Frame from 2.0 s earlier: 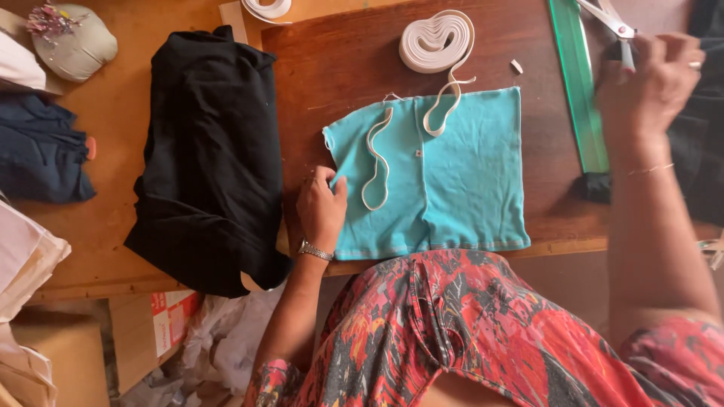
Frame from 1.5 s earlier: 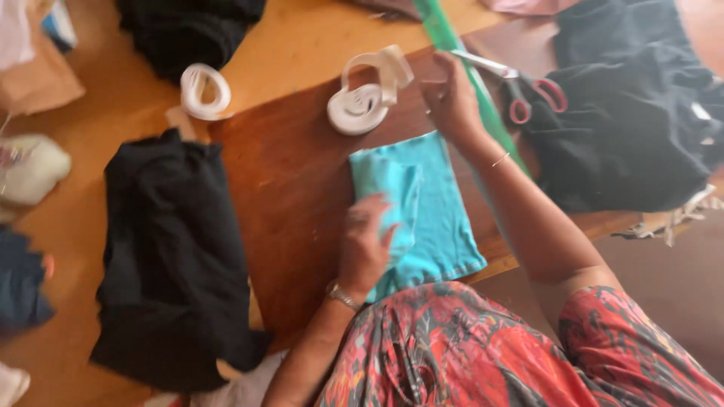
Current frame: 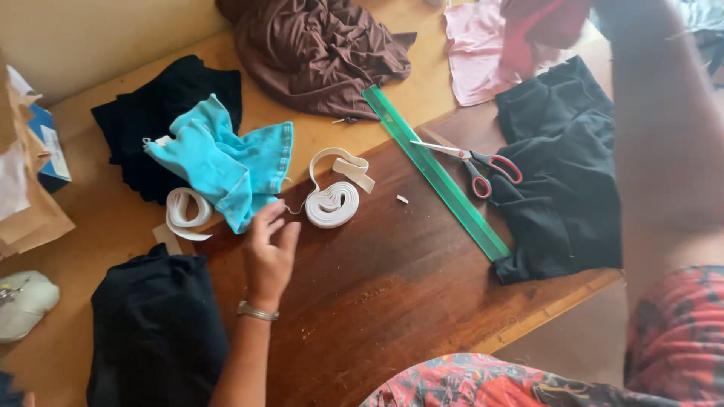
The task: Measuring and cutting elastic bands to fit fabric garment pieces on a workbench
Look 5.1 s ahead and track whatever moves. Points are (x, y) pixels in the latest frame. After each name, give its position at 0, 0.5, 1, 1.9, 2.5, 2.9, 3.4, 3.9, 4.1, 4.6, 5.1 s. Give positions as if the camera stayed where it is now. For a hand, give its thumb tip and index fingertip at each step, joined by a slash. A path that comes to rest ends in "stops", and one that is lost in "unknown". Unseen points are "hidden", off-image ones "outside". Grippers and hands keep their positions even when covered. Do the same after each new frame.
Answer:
pink shorts: hidden (453, 301) (384, 339) (294, 348) (365, 349) (352, 321) (349, 328) (353, 312) (350, 341) stops
long white elastic band on a roll: (333, 201) (333, 201) (333, 201) (333, 201) (333, 201) (333, 201) (333, 201) (333, 201) (333, 201) (319, 221) (330, 274)
left hand: (294, 221)/(278, 205) (396, 297)/(371, 259) (243, 333)/(253, 322) (212, 369)/(197, 362) (244, 324)/(238, 323) (352, 325)/(312, 297) (369, 350)/(333, 308) (401, 359)/(375, 310) (367, 354)/(354, 328) (288, 310)/(333, 298) (352, 330)/(358, 327)

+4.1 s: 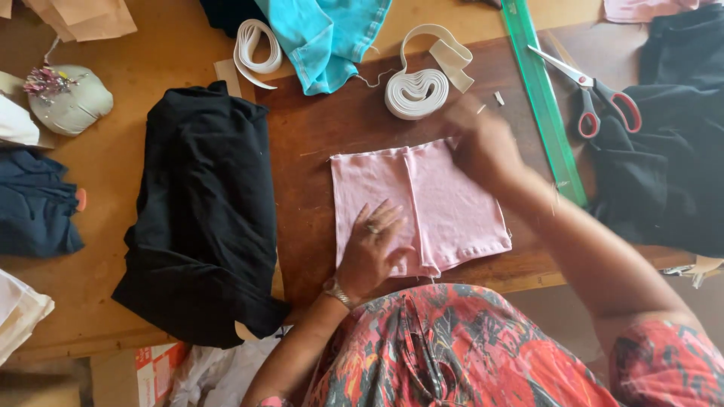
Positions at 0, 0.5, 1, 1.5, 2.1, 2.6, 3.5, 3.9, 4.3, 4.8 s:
long white elastic band on a roll: (417, 92) (421, 89) (422, 152) (458, 150) (467, 187) (452, 184) (406, 201) (397, 203) (412, 202) (399, 171)
left hand: (412, 245)/(405, 219) (362, 174)/(404, 180) (434, 210)/(435, 210) (341, 213)/(321, 183) (428, 217)/(414, 174) (341, 208)/(350, 189) (372, 177)/(388, 168) (346, 179)/(349, 170) (368, 220)/(357, 211) (349, 174)/(339, 173)
right hand: (452, 129)/(446, 125) (475, 56)/(478, 65) (448, 151)/(390, 157) (515, 96)/(507, 103) (502, 144)/(487, 146) (578, 104)/(558, 122) (412, 203)/(408, 157) (425, 217)/(424, 217) (457, 191)/(456, 190) (433, 165)/(451, 166)

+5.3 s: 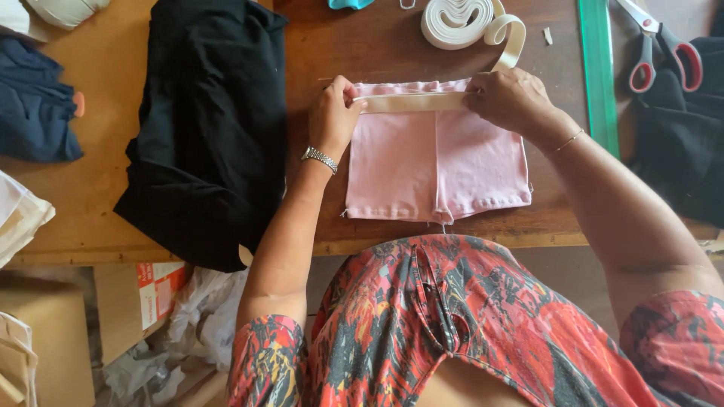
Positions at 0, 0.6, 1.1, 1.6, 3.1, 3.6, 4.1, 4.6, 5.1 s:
long white elastic band on a roll: (430, 102) (432, 99) (434, 103) (438, 101) (440, 103) (431, 104) (440, 104) (443, 101) (446, 100)
green plastic ruler: (598, 68) (598, 68) (598, 68) (598, 68) (598, 68) (598, 68) (598, 68) (592, 81) (599, 89)
left hand: (365, 104)/(355, 99) (360, 108)/(358, 106) (358, 121)/(365, 118) (445, 160)/(410, 105) (366, 130)/(380, 115) (417, 151)/(394, 103) (424, 159)/(405, 108) stops
right hand: (469, 99)/(474, 98) (481, 91)/(480, 91) (484, 91)/(480, 98) (495, 97)/(477, 96) (494, 110)/(480, 88) (448, 108)/(445, 85) (486, 101)/(476, 84) (575, 61)/(609, 45) (589, 47)/(607, 43)

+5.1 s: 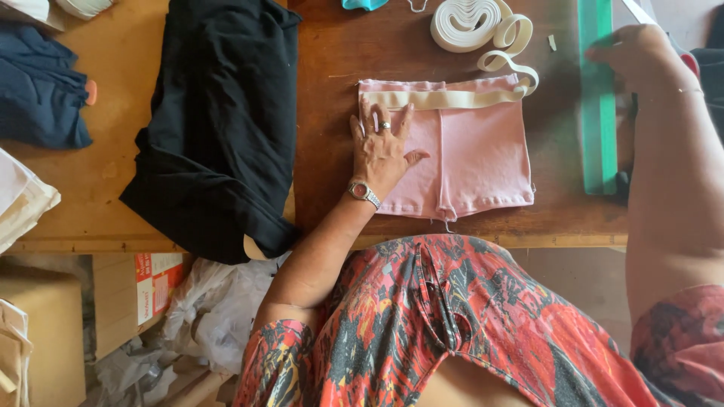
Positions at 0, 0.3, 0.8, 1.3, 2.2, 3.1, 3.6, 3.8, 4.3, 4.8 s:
long white elastic band on a roll: (450, 99) (449, 99) (449, 94) (449, 94) (449, 94) (483, 95) (484, 97) (484, 96) (473, 100) (471, 94)
green plastic ruler: (598, 90) (628, 91) (539, 121) (526, 104) (529, 108) (531, 114) (592, 116) (615, 117) (571, 96) (571, 96)
left hand: (431, 153)/(410, 104) (429, 153)/(410, 103) (428, 156)/(402, 113) (411, 154)/(399, 145) (414, 141)/(396, 115) (456, 93)/(459, 103) (468, 114)/(464, 102) (464, 107)/(462, 101) (470, 98)/(460, 95) (441, 100)/(455, 98)
right hand: (588, 54)/(605, 51) (649, 12)/(647, 25) (529, 109)/(540, 111) (513, 92)/(525, 95) (506, 104)/(530, 94) (508, 107)/(530, 98) unknown

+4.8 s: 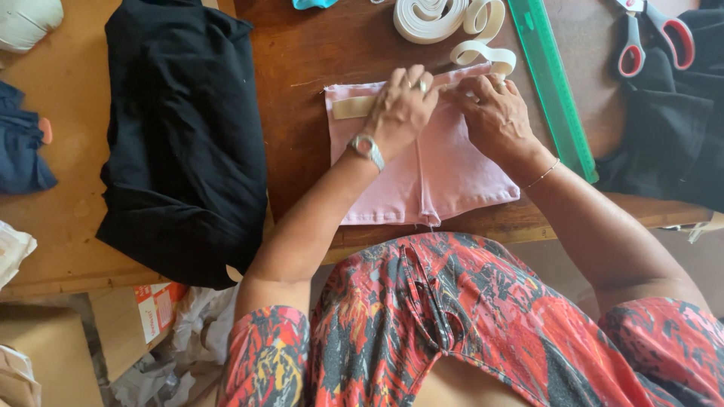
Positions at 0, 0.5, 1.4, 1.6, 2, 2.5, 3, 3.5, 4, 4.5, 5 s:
long white elastic band on a roll: (443, 88) (413, 99) (418, 96) (418, 96) (418, 96) (414, 90) (415, 91) (419, 89) (427, 88) (427, 88) (425, 101)
green plastic ruler: (551, 85) (551, 85) (547, 83) (558, 78) (500, 55) (516, 94) (497, 101) (506, 95) (498, 97) (497, 98) (594, 53)
left hand: (413, 98)/(427, 94) (351, 143)/(349, 114) (360, 142)/(342, 114) (360, 142)/(343, 114) (361, 141)/(343, 113) (336, 136)/(330, 115) (313, 80)/(325, 97) (313, 90)/(320, 100) (320, 91)/(320, 99) (321, 93)/(319, 99) (336, 107)/(332, 102)
right hand: (474, 103)/(446, 90) (465, 108)/(443, 93) (540, 53)/(568, 26) (536, 51)/(567, 31) (556, 54)/(556, 43) (514, 86)/(525, 80) (490, 94)/(503, 90) (486, 92)/(509, 80) (482, 93)/(503, 82) (483, 95)/(504, 84) (580, 33)/(597, 31)

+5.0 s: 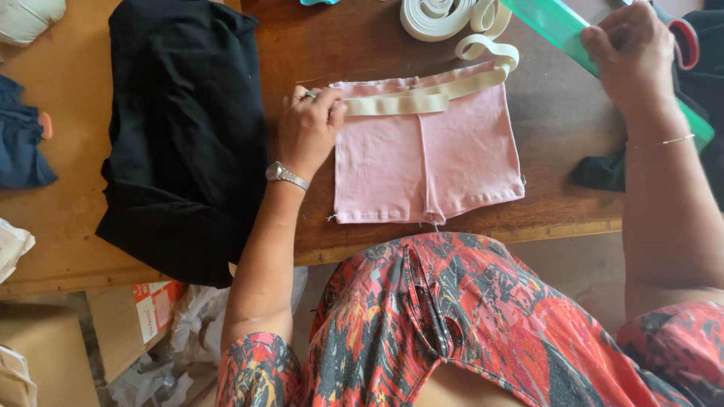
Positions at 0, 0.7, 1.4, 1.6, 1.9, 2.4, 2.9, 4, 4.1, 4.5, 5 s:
long white elastic band on a roll: (430, 101) (412, 101) (411, 98) (408, 100) (414, 98) (412, 99) (412, 99) (421, 96) (422, 96) (426, 96) (429, 96)
green plastic ruler: (600, 54) (583, 78) (583, 78) (583, 78) (583, 78) (583, 78) (583, 78) (583, 78) (583, 78) (559, 55) (576, 52)
left hand: (342, 105)/(338, 100) (356, 118)/(346, 101) (354, 115)/(340, 99) (349, 114)/(339, 104) (355, 106)/(343, 110) (348, 103)/(341, 102) (353, 107)/(343, 101) (428, 160)/(405, 102) stops
right hand: (585, 35)/(601, 33) (445, 96)/(451, 87) (442, 95)/(457, 84) (443, 96)/(449, 84) (458, 90)/(467, 83) (452, 92)/(461, 89) (451, 92)/(468, 87) (476, 94)/(455, 99) (475, 94)/(452, 98) (546, 75)/(579, 42) (596, 83)/(590, 63)

